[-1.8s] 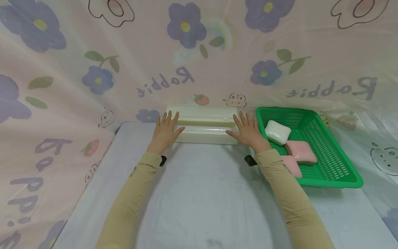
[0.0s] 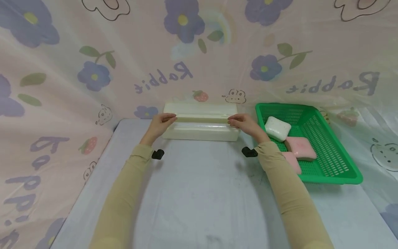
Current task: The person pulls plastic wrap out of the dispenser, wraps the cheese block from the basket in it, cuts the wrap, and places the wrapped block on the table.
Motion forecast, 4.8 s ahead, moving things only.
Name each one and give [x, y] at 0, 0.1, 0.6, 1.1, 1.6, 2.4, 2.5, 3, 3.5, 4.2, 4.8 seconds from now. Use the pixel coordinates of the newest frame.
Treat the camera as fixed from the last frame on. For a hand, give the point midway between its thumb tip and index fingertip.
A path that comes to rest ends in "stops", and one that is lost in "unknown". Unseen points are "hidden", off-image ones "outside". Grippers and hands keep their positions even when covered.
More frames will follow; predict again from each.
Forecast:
right hand: [231, 120] [231, 122] [229, 126] [228, 127] [227, 127] [228, 124] [228, 124] [230, 123] [230, 121] [232, 114] [235, 112]

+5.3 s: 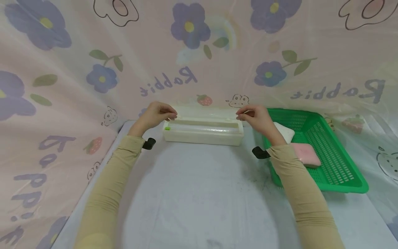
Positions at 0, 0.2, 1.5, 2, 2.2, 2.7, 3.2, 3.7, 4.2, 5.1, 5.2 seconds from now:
clear plastic wrap sheet: [206, 121] [206, 121] [206, 121] [206, 121] [205, 121] [204, 127] [202, 144] [200, 168] [201, 173] stops
left hand: [177, 115] [176, 115] [170, 111] [168, 111] [166, 111] [161, 118] [155, 145] [160, 189] [170, 204] [160, 185] [162, 186]
right hand: [240, 115] [241, 114] [250, 116] [253, 117] [253, 120] [256, 133] [253, 163] [241, 205] [236, 213] [235, 223] [235, 223]

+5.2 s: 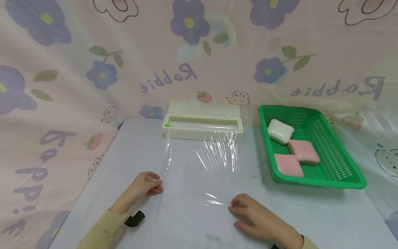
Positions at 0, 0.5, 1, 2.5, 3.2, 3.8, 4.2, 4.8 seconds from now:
right hand: [234, 218] [240, 223] [244, 227] [300, 145] [307, 155] [304, 154] [306, 150] [300, 155]

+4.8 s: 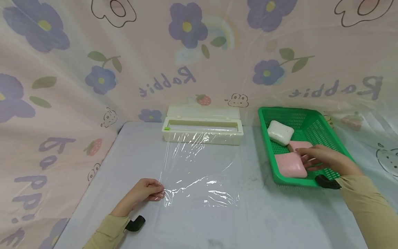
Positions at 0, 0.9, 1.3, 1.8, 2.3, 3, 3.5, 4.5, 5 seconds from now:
pink cheese block: [291, 165] [294, 156] [291, 136] [245, 137] [218, 154] [201, 171] stops
right hand: [301, 156] [307, 145] [310, 126] [262, 126] [232, 143] [213, 162] [211, 164] [214, 164] [226, 169]

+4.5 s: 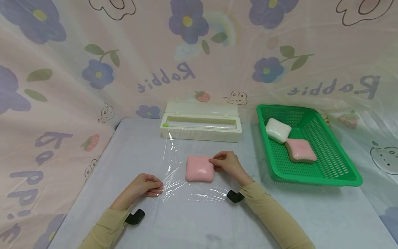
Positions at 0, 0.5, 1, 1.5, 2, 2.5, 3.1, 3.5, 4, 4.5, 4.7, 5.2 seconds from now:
clear plastic wrap sheet: [200, 170] [200, 170] [200, 170] [200, 169] [199, 168] [200, 163] [199, 162] [200, 162] [200, 163] [200, 162] [200, 161] [201, 157]
left hand: [163, 187] [163, 186] [163, 190] [159, 194] [155, 187] [160, 172] [162, 165] [165, 168] [167, 169] [165, 162] [178, 164] [197, 176]
right hand: [213, 161] [225, 166] [237, 191] [236, 200] [236, 192] [235, 174] [233, 170] [233, 171] [234, 172] [234, 163] [227, 163] [210, 175]

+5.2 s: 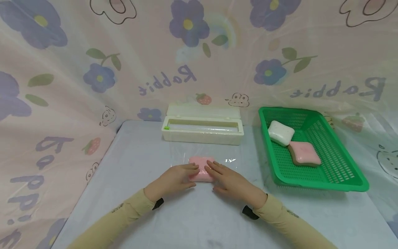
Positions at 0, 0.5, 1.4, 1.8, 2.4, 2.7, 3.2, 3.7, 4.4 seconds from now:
pink cheese block: [201, 169] [202, 168] [202, 148] [203, 144] stops
clear plastic wrap sheet: [202, 160] [202, 160] [202, 146] stops
left hand: [198, 179] [198, 172] [194, 144] [194, 138] [180, 143] [176, 145] [182, 143] stops
right hand: [212, 178] [210, 174] [211, 144] [216, 140] [229, 144] [233, 145] [229, 144] stops

